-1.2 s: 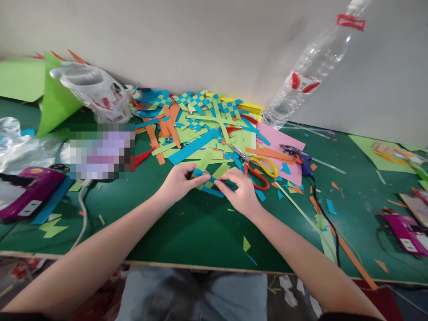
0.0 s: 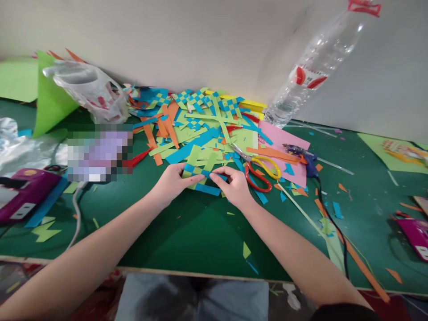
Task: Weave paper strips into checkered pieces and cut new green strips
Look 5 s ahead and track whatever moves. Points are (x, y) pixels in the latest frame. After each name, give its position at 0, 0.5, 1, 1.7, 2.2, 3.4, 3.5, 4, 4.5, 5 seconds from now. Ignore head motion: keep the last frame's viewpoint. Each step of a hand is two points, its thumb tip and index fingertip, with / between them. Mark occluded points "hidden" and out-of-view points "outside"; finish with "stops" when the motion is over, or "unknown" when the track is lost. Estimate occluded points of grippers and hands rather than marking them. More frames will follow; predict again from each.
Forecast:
green and blue woven paper piece: (204, 173) (204, 175) (202, 173) (205, 175) (211, 165) (206, 179) (206, 179) (205, 182) (206, 185) (206, 185)
left hand: (206, 179)/(203, 171) (207, 176)/(202, 177) (201, 170)/(198, 171) (204, 174)/(199, 175) (203, 170)/(198, 161) (203, 169)/(195, 181) (203, 170)/(196, 181) (204, 172)/(201, 174) (207, 182)/(203, 176) (207, 182)/(202, 177)
right hand: (210, 175)/(211, 177) (210, 176)/(212, 178) (212, 174)/(214, 175) (218, 169)/(217, 164) (220, 166)/(221, 163) (213, 172)/(215, 170) (213, 172)/(215, 170) (212, 174)/(215, 175) stops

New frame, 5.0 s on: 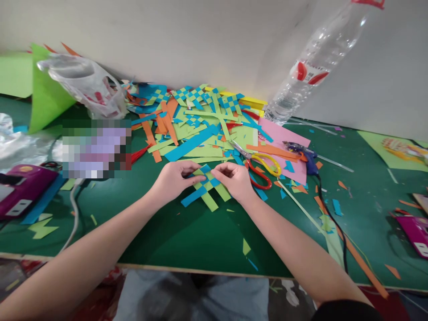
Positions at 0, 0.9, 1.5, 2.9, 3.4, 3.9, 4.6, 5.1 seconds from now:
left hand: (207, 179)/(201, 174) (207, 181)/(202, 175) (206, 182)/(201, 179) (205, 184)/(202, 177) (206, 185)/(201, 182) (206, 184)/(201, 181) (205, 189)/(203, 180) (204, 188)/(195, 180)
right hand: (210, 172)/(214, 175) (209, 172)/(214, 173) (208, 173)/(212, 176) (211, 171)/(215, 173) (208, 176)/(212, 178) stops

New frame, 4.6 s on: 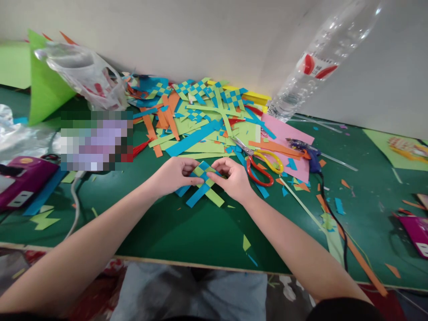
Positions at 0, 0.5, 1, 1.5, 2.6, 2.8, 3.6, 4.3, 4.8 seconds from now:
green and blue woven paper piece: (205, 179) (205, 177) (206, 177) (206, 177) (209, 174) (210, 182) (211, 163) (206, 159) (203, 160)
left hand: (206, 185)/(204, 175) (205, 183)/(197, 175) (203, 185)/(184, 177) (205, 185)/(186, 179) (205, 172)/(210, 157) (207, 175)/(212, 175) (207, 170)/(206, 166) (200, 163)/(192, 166) (198, 163)/(196, 160)
right hand: (206, 175)/(213, 170) (208, 174)/(213, 167) (209, 172)/(214, 166) (208, 173)/(215, 166) (215, 166)/(218, 161) (213, 168)/(214, 165) (221, 165)/(224, 160) (255, 164)/(262, 159) (255, 164)/(264, 156)

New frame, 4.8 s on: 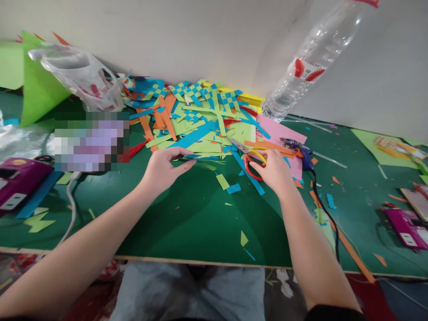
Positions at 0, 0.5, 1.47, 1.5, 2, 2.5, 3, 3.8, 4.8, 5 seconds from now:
green and blue woven paper piece: (201, 159) (198, 155) (192, 146) (192, 147) (192, 148) (193, 149) (193, 148) (193, 148) (191, 145) (190, 145)
scissors with red and yellow handles: (246, 152) (251, 144) (229, 161) (229, 161) (229, 161) (228, 162) (228, 161) (227, 162) (230, 159) (229, 159)
right hand: (250, 163)/(259, 155) (249, 159)/(262, 144) (236, 174)/(239, 156) (236, 174)/(239, 156) (236, 174)/(238, 157) (236, 175)/(237, 158) (237, 176)/(237, 158) stops

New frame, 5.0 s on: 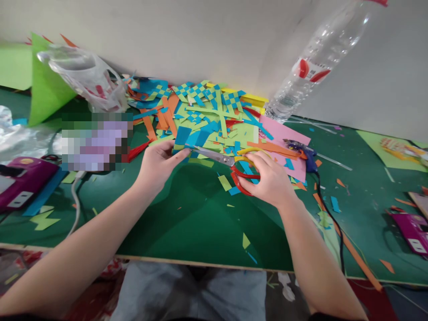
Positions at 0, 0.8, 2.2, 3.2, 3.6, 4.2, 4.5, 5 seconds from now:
green and blue woven paper piece: (193, 145) (195, 150) (195, 149) (197, 151) (185, 144) (189, 149) (203, 162) (205, 181)
scissors with red and yellow handles: (232, 160) (231, 162) (231, 161) (230, 162) (240, 152) (251, 151) stops
left hand: (190, 150)/(190, 146) (191, 151)/(191, 146) (191, 151)/(191, 146) (193, 153)/(193, 150) (183, 144)/(183, 140) (191, 150)/(189, 144) (202, 161)/(200, 155) (212, 182)/(210, 172)
right hand: (239, 175)/(243, 157) (239, 175)/(240, 159) (240, 174)/(241, 158) (239, 175)/(241, 161) (247, 167)/(252, 152) (257, 158)/(263, 149) (233, 169)/(235, 154) (218, 180)/(219, 176)

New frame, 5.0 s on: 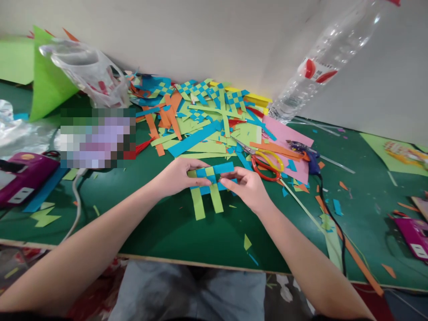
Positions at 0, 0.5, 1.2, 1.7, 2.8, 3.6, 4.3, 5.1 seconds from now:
green and blue woven paper piece: (207, 181) (210, 189) (210, 189) (208, 190) (208, 195) (213, 189) (215, 186) (212, 190)
left hand: (214, 182)/(213, 172) (213, 180)/(212, 175) (211, 175)/(208, 177) (212, 178)/(208, 180) (217, 185)/(209, 187) (216, 189)/(209, 182) (215, 186)/(206, 187) (216, 197)/(204, 191)
right hand: (220, 180)/(222, 176) (221, 182)/(224, 166) (218, 184)/(217, 177) (218, 184)/(214, 182) (217, 186)/(215, 190) (222, 182)/(219, 184) (225, 179)/(222, 180) (221, 182)/(219, 184)

